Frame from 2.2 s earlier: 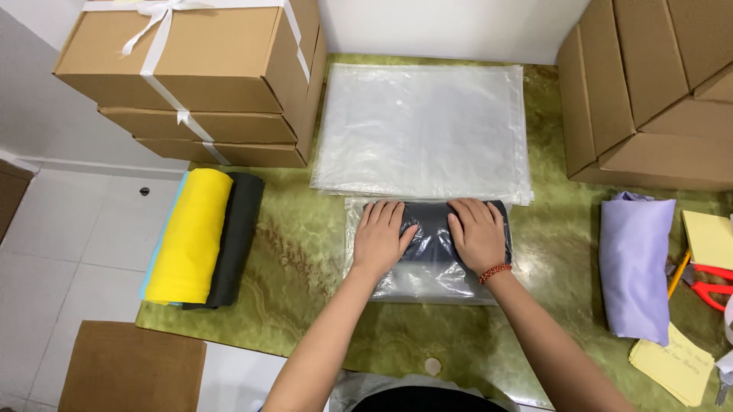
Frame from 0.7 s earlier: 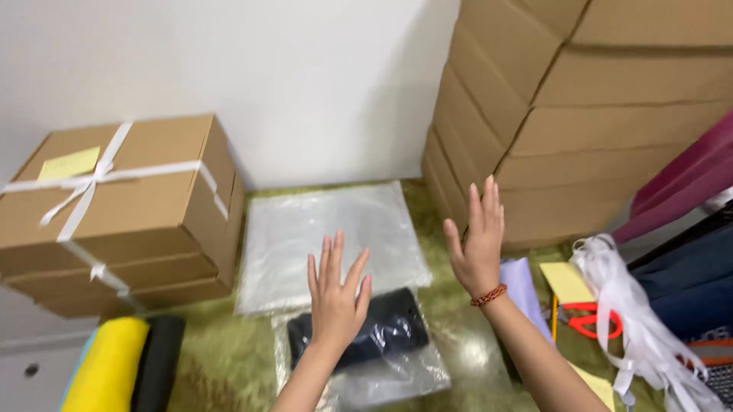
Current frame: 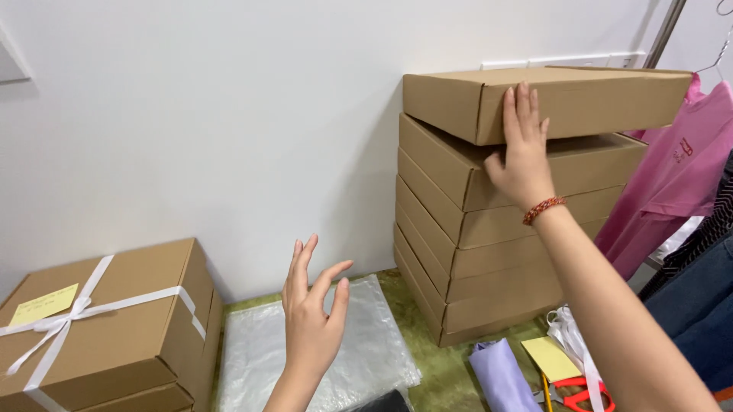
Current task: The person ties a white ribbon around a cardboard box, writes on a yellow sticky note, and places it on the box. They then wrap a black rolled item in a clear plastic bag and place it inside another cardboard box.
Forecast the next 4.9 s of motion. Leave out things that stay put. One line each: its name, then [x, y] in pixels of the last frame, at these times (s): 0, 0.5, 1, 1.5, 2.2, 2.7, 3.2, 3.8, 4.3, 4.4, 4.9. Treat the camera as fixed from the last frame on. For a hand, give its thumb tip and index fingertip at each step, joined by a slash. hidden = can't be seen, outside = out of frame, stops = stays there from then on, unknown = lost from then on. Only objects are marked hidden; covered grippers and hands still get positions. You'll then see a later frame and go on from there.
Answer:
black rolled item in clear plastic bag: [384, 405] [384, 405] [384, 405] [384, 405] [384, 405] [384, 405] [384, 405] [384, 405] outside outside outside
plain cardboard box with hinged lid: [538, 101] [463, 128] [326, 260] [351, 353] [362, 383] [344, 360] [339, 353] [332, 328] [331, 321] [334, 320] [342, 336]
left hand: [343, 281]/[353, 266] [314, 295]/[321, 278] [230, 387]/[209, 343] outside outside outside outside outside/[227, 411] outside/[222, 405] outside/[223, 405] outside
right hand: [497, 154]/[511, 90] [494, 145]/[494, 75] [289, 334]/[272, 347] outside/[338, 411] outside/[365, 408] [347, 264]/[309, 233] [356, 274]/[351, 260] [424, 406]/outside outside outside/[397, 411] outside

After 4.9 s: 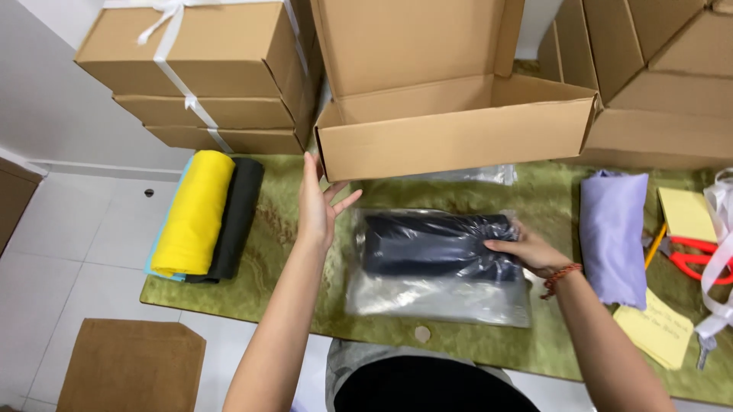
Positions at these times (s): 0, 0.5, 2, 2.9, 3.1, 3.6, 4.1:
black rolled item in clear plastic bag: [439, 259] [482, 307] [524, 289] [433, 171] [436, 172] [434, 163] [432, 173]
plain cardboard box with hinged lid: [444, 105] [430, 159] [432, 148] [432, 148] [432, 148] [435, 137] [445, 136]
left hand: [307, 149]/[320, 148] [345, 225]/[340, 216] [451, 282]/[419, 252] [388, 148]/[378, 163] [377, 152]/[370, 167] [373, 153]/[352, 154] [298, 154]/[310, 147]
right hand: [501, 241]/[509, 223] [535, 295]/[529, 278] [599, 269]/[598, 239] [471, 145]/[498, 128] [482, 134]/[502, 110] [512, 50]/[523, 29] [563, 85]/[594, 66]

